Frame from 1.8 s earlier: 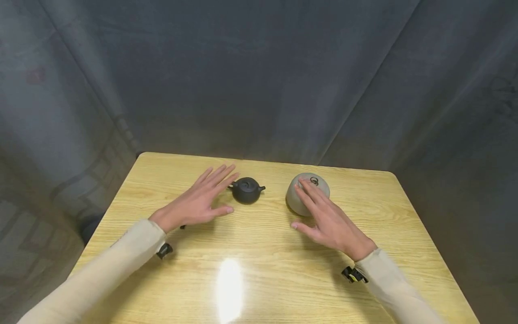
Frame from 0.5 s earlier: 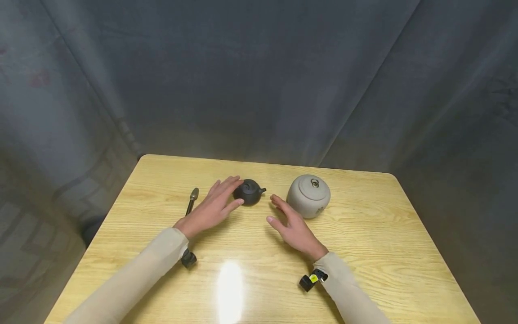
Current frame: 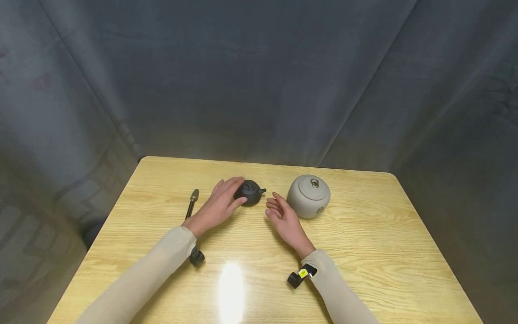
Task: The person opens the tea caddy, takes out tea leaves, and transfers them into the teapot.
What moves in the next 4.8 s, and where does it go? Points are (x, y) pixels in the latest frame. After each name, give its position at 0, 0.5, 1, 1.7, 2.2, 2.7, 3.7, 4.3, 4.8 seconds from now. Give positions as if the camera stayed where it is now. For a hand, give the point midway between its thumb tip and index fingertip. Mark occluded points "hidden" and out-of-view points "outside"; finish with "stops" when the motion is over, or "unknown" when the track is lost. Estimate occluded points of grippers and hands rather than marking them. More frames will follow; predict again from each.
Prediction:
small dark teapot lid: (249, 187) (249, 187) (251, 187) (249, 187) (247, 187) (247, 187) (244, 186) (242, 205) (242, 219)
left hand: (247, 190) (253, 187) (253, 189) (252, 186) (250, 186) (250, 186) (247, 187) (246, 206) (246, 221)
right hand: (272, 202) (271, 196) (268, 191) (262, 189) (261, 191) stops

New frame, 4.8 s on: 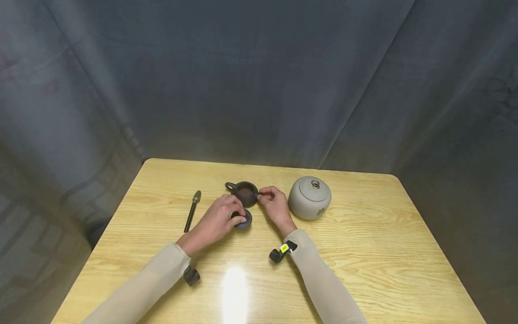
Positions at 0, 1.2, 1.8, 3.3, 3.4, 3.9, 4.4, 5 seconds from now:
small dark teapot lid: (243, 220) (242, 230) stops
left hand: (247, 222) (246, 232) (247, 231) (258, 232) (260, 231) (277, 222) (289, 213) (297, 205)
right hand: (261, 195) (261, 195) (264, 196) (278, 216) (280, 216) (289, 214) (307, 203) (320, 193)

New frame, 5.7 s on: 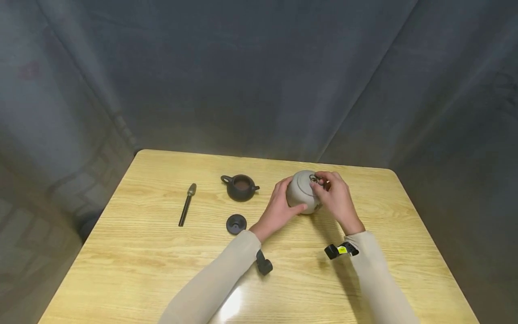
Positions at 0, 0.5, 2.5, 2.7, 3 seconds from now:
right hand: (318, 180) (317, 178) (320, 179) (327, 170) unknown

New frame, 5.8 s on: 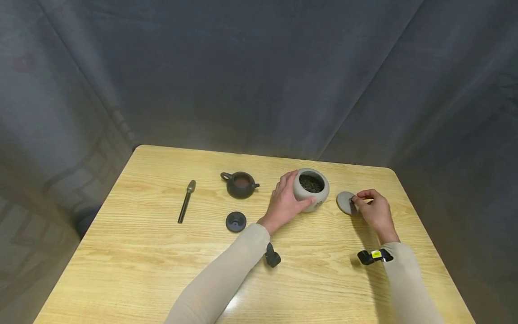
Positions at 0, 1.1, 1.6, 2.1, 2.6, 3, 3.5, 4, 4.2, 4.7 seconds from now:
left hand: (310, 185) (281, 187) (244, 187) (204, 188) (187, 197) (185, 208) (183, 216) (175, 215) (171, 212) unknown
right hand: (362, 198) (346, 195) (336, 191) (330, 189) (327, 187) stops

